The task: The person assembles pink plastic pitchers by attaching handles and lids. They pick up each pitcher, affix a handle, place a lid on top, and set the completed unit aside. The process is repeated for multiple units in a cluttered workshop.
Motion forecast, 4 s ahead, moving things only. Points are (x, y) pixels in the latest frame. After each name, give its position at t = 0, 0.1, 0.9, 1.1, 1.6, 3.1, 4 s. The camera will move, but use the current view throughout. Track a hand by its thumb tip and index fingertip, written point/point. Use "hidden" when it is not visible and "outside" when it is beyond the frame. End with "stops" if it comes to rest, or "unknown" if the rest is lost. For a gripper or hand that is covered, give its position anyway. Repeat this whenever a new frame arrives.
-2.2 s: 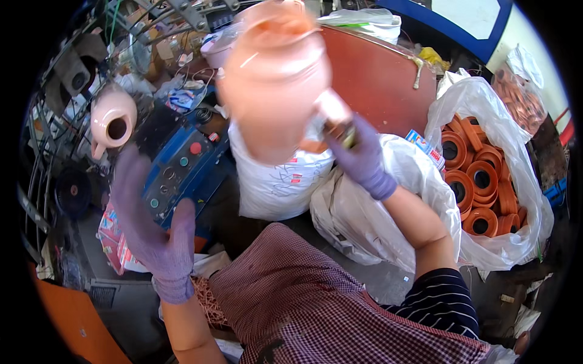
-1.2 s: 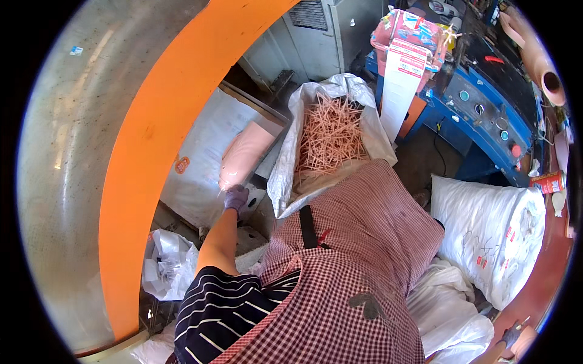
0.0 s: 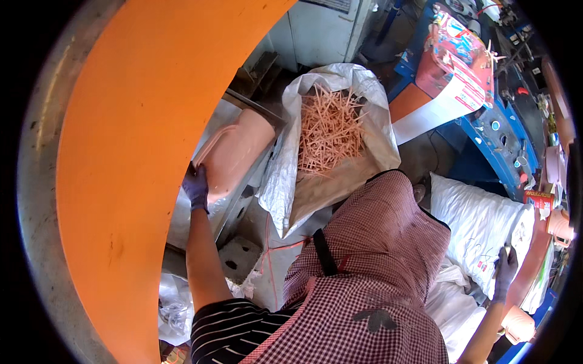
pink plastic pitcher: (235, 153) (228, 157) (376, 128) hidden hidden hidden (402, 204)
yellow utility knife: (507, 250) (500, 244) (467, 277) (463, 275) (464, 279) hidden (504, 298)
left hand: (200, 168)/(195, 167) (190, 173)/(184, 170) (332, 159)/(345, 149) unknown
right hand: (503, 252)/(504, 247) (494, 246)/(496, 239) (461, 272)/(459, 267) (457, 266)/(455, 260) (456, 263)/(452, 259) (516, 293)/(512, 289) (504, 296)/(505, 297)

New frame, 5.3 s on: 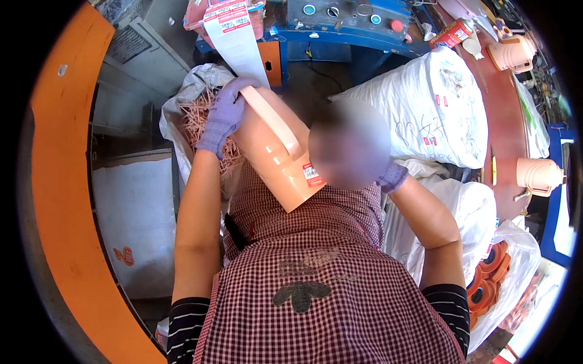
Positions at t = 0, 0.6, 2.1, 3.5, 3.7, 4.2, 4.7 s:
pink plastic pitcher: (278, 148) (282, 147) (277, 146) (276, 121) (272, 118) (270, 115) (235, 137)
red and white barcode sticker: (312, 174) (311, 173) (306, 171) hidden (326, 118) (319, 116) hidden
left hand: (242, 94)/(254, 84) (247, 95)/(259, 84) (238, 101)/(250, 91) (233, 135)/(240, 117) (226, 142)/(235, 122) (215, 147)/(220, 128) (130, 127)/(153, 102)
right hand: (320, 162)/(317, 161) (311, 164)/(312, 161) (322, 183)/(318, 177) (339, 104)/(325, 107) (331, 81)/(322, 81) (332, 91)/(318, 99) (324, 189)/(311, 169)

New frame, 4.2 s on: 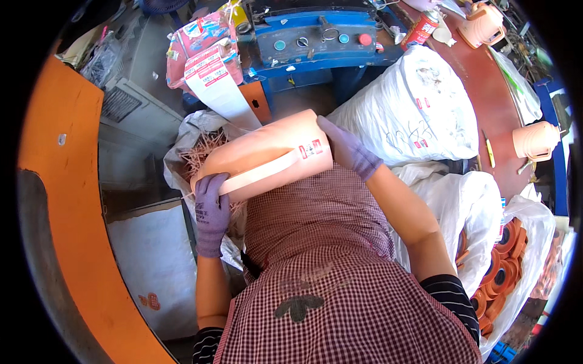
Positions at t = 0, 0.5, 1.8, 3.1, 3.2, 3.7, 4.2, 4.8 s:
pink plastic pitcher: hidden outside outside outside outside outside outside (427, 115)
pink plastic pitcher: (266, 157) (239, 184) (164, 184) (314, 160) (314, 162) (311, 164) (266, 142) outside
left hand: (222, 194)/(223, 176) (141, 187)/(157, 160) (133, 209)/(74, 175) (348, 193)/(334, 138) (351, 194)/(339, 140) (359, 198)/(346, 140) (266, 160)/(212, 97) unknown
right hand: (318, 122)/(307, 131) (328, 216)/(313, 200) (349, 134)/(343, 117) (340, 196)/(328, 184) (340, 196)/(329, 183) (359, 193)/(337, 170) outside (452, 175)/(464, 108)

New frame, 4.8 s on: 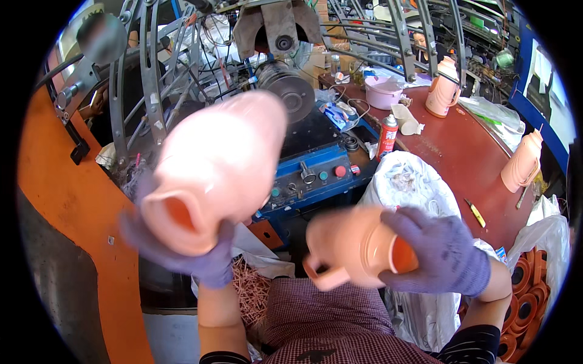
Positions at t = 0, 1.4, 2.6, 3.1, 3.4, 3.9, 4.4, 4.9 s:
pink plastic pitcher: (357, 246) (400, 290) (298, 263) (292, 284) (303, 285) (311, 272) (324, 298) (343, 296)
pink plastic pitcher: (217, 168) (290, 97) (295, 105) stops
round orange plastic lid: hidden hidden (372, 322) (335, 242) (360, 248) (376, 244) (380, 318) (393, 307)
left hand: (243, 204)/(138, 193) (289, 126)/(296, 94) (255, 290)/(243, 272) (261, 320)/(255, 304) (240, 306)/(248, 297) (236, 286)/(236, 275) (251, 252)/(248, 235) (281, 290)/(261, 240)
right hand: (386, 278)/(391, 227) (372, 278)/(386, 239) (400, 316)/(390, 296) (345, 265)/(345, 236) (365, 276)/(364, 249) (384, 266)/(381, 246) (444, 285)/(443, 281) (480, 275)/(484, 272)

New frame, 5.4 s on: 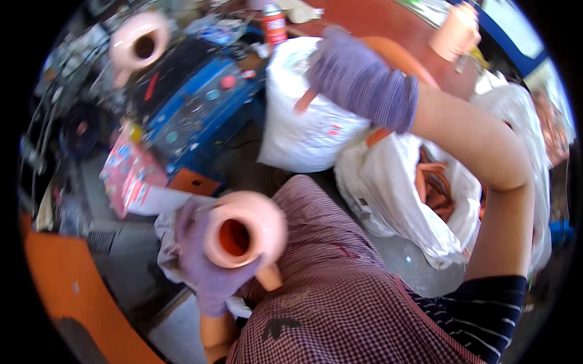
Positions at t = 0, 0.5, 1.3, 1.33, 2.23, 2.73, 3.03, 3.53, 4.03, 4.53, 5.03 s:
pink plastic pitcher: (246, 232) (239, 218) (232, 241) (231, 242) (260, 237) (304, 223) (302, 227) (235, 187) (384, 2) outside outside
round orange plastic lid: hidden hidden hidden hidden hidden hidden hidden hidden hidden (358, 19) outside
orange U-shaped handle: (394, 53) (164, 106) (174, 118) (178, 120) (190, 160) (225, 149) (221, 146) (128, 117) hidden hidden hidden
left hand: (258, 250)/(215, 205) (240, 231)/(193, 208) (222, 266)/(172, 235) (222, 270)/(169, 236) (265, 269)/(216, 228) (229, 214)/(242, 199) (227, 211)/(242, 205) (138, 218)/(163, 182) (251, 192)/(253, 187) (242, 234)/(247, 230) (232, 216)/(231, 208)
right hand: (344, 82)/(351, 81) (238, 195)/(234, 104) (226, 152)/(224, 167) (229, 155)/(228, 170) (241, 179)/(226, 189) (291, 172)/(305, 180) (280, 159)/(285, 181) (292, 226)/(286, 198) (397, 24)/(405, 29) (354, 19)/(363, 8) (243, 225)/(228, 221)

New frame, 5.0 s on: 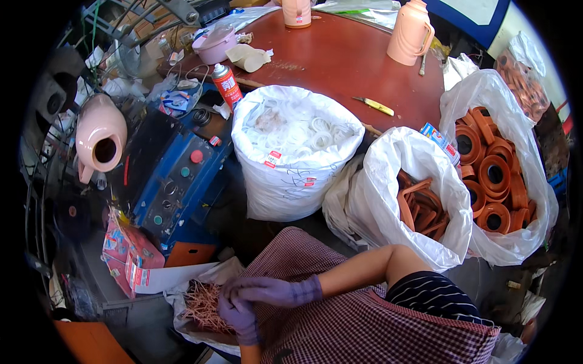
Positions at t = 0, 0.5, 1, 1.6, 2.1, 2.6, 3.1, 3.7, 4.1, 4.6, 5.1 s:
pink plastic pitcher: outside outside outside outside outside outside outside outside (173, 349) (194, 332) (178, 362)
red and white barcode sticker: hidden hidden hidden hidden hidden hidden hidden (146, 269) (183, 257) (266, 256) (273, 251)
purple work glove: hidden (363, 273) (273, 278) (406, 101) (406, 101) (406, 101) (406, 101) (406, 101) (406, 101) (406, 101) hidden
left hand: (232, 289)/(229, 281) (250, 334)/(246, 330) (268, 294)/(260, 279) (220, 338)/(215, 335) outside outside outside outside (242, 343)/(231, 348) (243, 339)/(230, 341) (197, 361)/(194, 351)
right hand: (243, 298)/(229, 296) (347, 317)/(322, 314) (288, 290)/(268, 278) (369, 123)/(369, 116) outside (233, 318)/(230, 314) (145, 266)/(139, 264) (148, 266)/(145, 265) (194, 258)/(194, 254) (271, 251)/(274, 249) (278, 248)/(281, 247)

